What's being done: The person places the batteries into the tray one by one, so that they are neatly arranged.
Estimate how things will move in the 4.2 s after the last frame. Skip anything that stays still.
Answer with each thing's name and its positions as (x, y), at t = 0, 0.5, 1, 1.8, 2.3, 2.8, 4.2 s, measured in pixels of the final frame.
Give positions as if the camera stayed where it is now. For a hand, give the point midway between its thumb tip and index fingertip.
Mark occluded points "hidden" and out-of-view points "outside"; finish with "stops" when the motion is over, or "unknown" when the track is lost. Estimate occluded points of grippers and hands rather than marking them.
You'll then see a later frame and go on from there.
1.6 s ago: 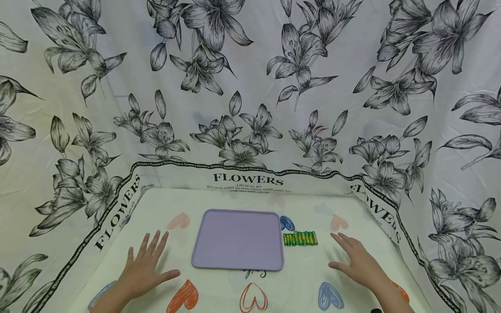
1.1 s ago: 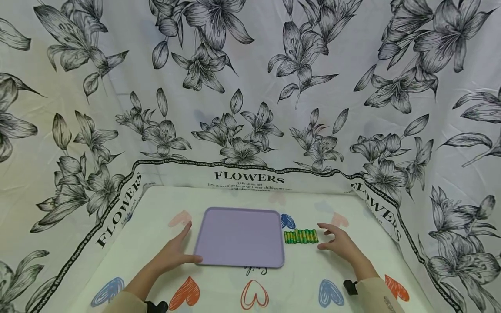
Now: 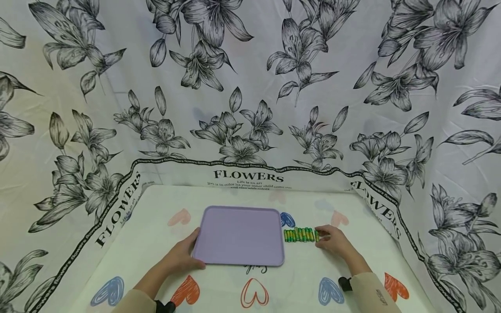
green and yellow battery: (316, 234) (319, 233) (313, 227) (294, 219) (276, 217) (260, 214) (225, 232)
right hand: (311, 239) (313, 235) (308, 227) (288, 221) (270, 218) (253, 216) (217, 236)

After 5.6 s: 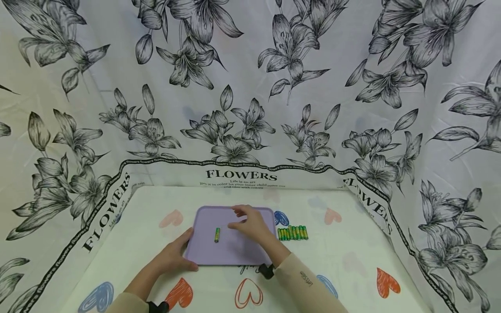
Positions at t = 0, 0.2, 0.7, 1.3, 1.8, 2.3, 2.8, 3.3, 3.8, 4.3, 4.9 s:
green and yellow battery: (305, 232) (305, 232) (305, 232) (305, 232) (305, 232) (305, 232) (306, 229) (294, 220) (276, 218) (258, 220) (239, 225)
right hand: (224, 218) (233, 216) (261, 213) (291, 218) (301, 231) (300, 235) (302, 231) (289, 222) (271, 220) (252, 223) (233, 229)

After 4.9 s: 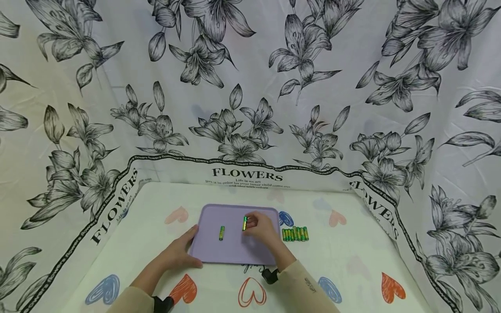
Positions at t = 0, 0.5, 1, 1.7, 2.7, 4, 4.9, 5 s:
green and yellow battery: (245, 223) (232, 229) (227, 232) stops
right hand: (238, 227) (224, 234) (221, 236) (224, 233) (263, 221) (301, 236) (306, 234) (305, 233)

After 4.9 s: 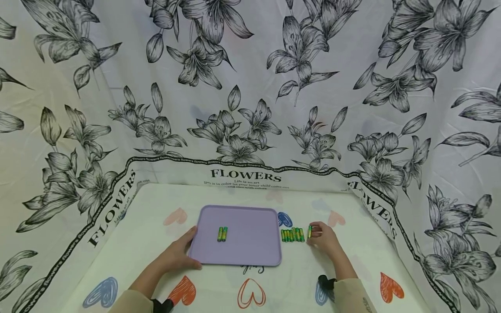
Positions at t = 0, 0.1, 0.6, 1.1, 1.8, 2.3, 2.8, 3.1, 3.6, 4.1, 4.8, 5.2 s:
green and yellow battery: (309, 231) (309, 230) (298, 224) (280, 221) (258, 218) (238, 226) (230, 232) stops
right hand: (305, 235) (304, 233) (293, 226) (275, 224) (251, 221) (232, 230) (223, 236) (222, 237) (222, 236) (233, 227) (270, 218) (290, 224)

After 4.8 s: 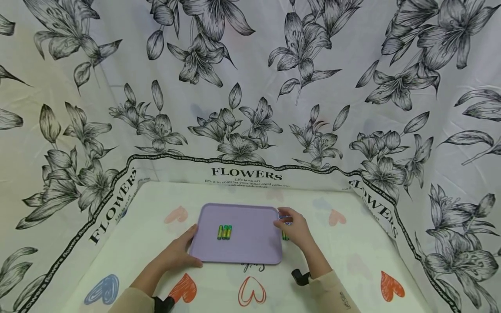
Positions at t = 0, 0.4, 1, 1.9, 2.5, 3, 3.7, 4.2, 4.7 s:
green and yellow battery: (302, 233) (302, 233) (302, 233) (305, 231) (291, 224) (271, 222) (241, 225) (234, 231) (233, 232)
right hand: (271, 217) (291, 223) (297, 235) (300, 234) (285, 226) (265, 223) (234, 228) (227, 234) (226, 236)

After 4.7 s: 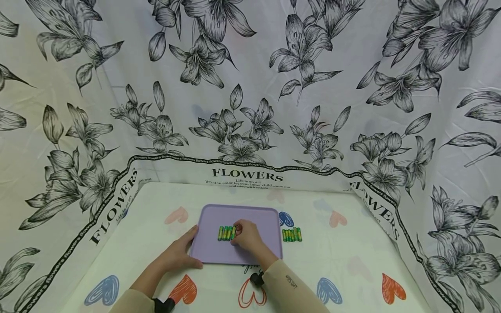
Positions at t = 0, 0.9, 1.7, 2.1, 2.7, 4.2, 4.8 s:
green and yellow battery: (299, 234) (299, 234) (299, 234) (299, 234) (301, 234) (276, 225) (251, 226)
right hand: (226, 236) (242, 214) (288, 224) (296, 237) (295, 237) (268, 228) (243, 229)

